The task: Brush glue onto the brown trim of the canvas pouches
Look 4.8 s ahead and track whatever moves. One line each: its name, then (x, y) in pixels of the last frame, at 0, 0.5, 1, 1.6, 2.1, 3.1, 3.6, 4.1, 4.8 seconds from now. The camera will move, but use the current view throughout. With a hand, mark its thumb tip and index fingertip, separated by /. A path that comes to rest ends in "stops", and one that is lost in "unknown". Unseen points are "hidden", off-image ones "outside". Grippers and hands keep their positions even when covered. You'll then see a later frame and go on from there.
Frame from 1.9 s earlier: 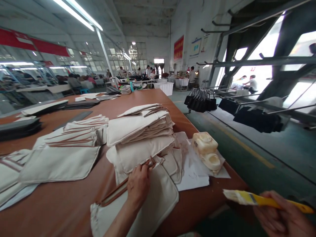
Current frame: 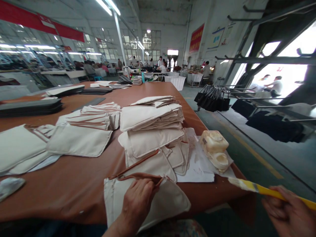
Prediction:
yellow-handled glue brush: hidden (235, 156) (233, 161) (230, 171) (205, 168) (212, 179) (226, 166) (234, 159) (237, 166)
canvas pouch with brown trim: (146, 201) (146, 186) (146, 186) (145, 201) (146, 205) (135, 203) outside (144, 189) (142, 190)
left hand: (153, 187)/(153, 190) (163, 165)/(164, 167) (163, 166)/(164, 165) (169, 177)/(169, 180) (172, 182)/(171, 182) (172, 195)/(175, 198) (179, 148)/(187, 183) (153, 163)/(147, 165) (162, 166)/(161, 168)

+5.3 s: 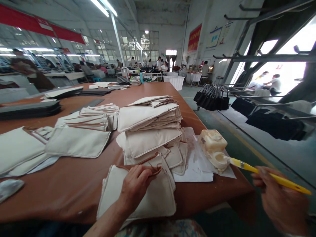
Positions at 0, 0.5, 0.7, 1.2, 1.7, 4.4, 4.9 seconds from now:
yellow-handled glue brush: (262, 173) (254, 177) (217, 178) (189, 164) (198, 163) (228, 156) (236, 164)
canvas pouch with brown trim: (138, 194) (136, 195) (136, 195) (136, 198) (137, 199) (99, 144) (99, 144)
canvas pouch with brown trim: hidden hidden hidden hidden hidden (160, 182) (161, 189)
left hand: (153, 176)/(153, 178) (152, 180)/(151, 180) (154, 178)/(157, 173) (162, 178)/(161, 184) (163, 186)/(161, 188) (164, 167)/(162, 171) (170, 169)/(170, 175)
right hand: (261, 171)/(258, 171) (254, 172)/(253, 177) (220, 171)/(220, 174) (189, 161)/(188, 163) (195, 158)/(193, 162) (224, 154)/(222, 156) (232, 164)/(229, 164)

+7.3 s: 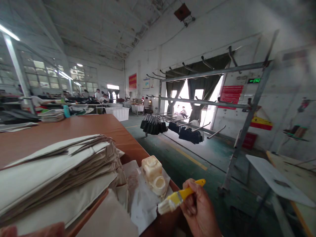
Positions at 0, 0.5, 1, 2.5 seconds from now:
yellow-handled glue brush: (182, 196) (170, 209) (167, 211) (150, 218)
right hand: (192, 181)/(191, 195) (178, 195)/(175, 211) (174, 197)/(173, 210) (148, 212)/(148, 219)

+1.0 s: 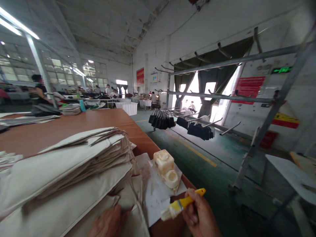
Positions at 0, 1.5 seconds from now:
yellow-handled glue brush: (184, 203) (168, 207)
canvas pouch with brown trim: (126, 224) outside
left hand: (125, 210)/(123, 212) outside
right hand: (191, 190)/(189, 202) (165, 201)/(165, 208)

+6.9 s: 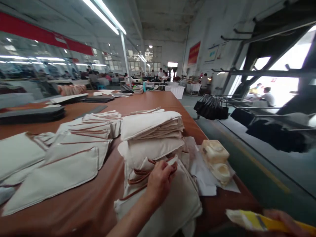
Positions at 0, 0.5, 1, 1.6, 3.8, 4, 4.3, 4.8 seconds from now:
yellow-handled glue brush: hidden (284, 200) (230, 170) (246, 181) hidden outside (264, 200) (231, 183)
canvas pouch with brown trim: (160, 204) (164, 202) (166, 198) (168, 202) (237, 217) (163, 214) (154, 211) (165, 211)
left hand: (172, 175)/(173, 174) (176, 171)/(174, 175) (178, 172)/(176, 173) (183, 175)/(184, 179) (198, 121)/(201, 162) (171, 140)/(170, 167) (160, 172)/(160, 172) (180, 180)/(178, 178)

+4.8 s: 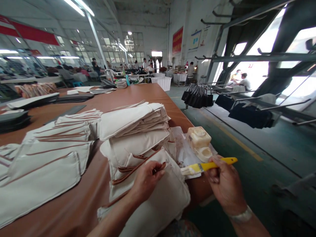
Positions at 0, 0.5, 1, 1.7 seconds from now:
yellow-handled glue brush: (208, 166) (204, 157) (215, 157) (207, 187)
canvas pouch with brown trim: (151, 204) (158, 207) (154, 212) (148, 214)
left hand: (164, 172)/(163, 170) (174, 178)/(176, 181) (177, 187)/(176, 187) (179, 195)/(179, 194)
right hand: (213, 158)/(214, 165) (205, 149)/(203, 154) (217, 149)/(215, 154) (208, 184)/(208, 192)

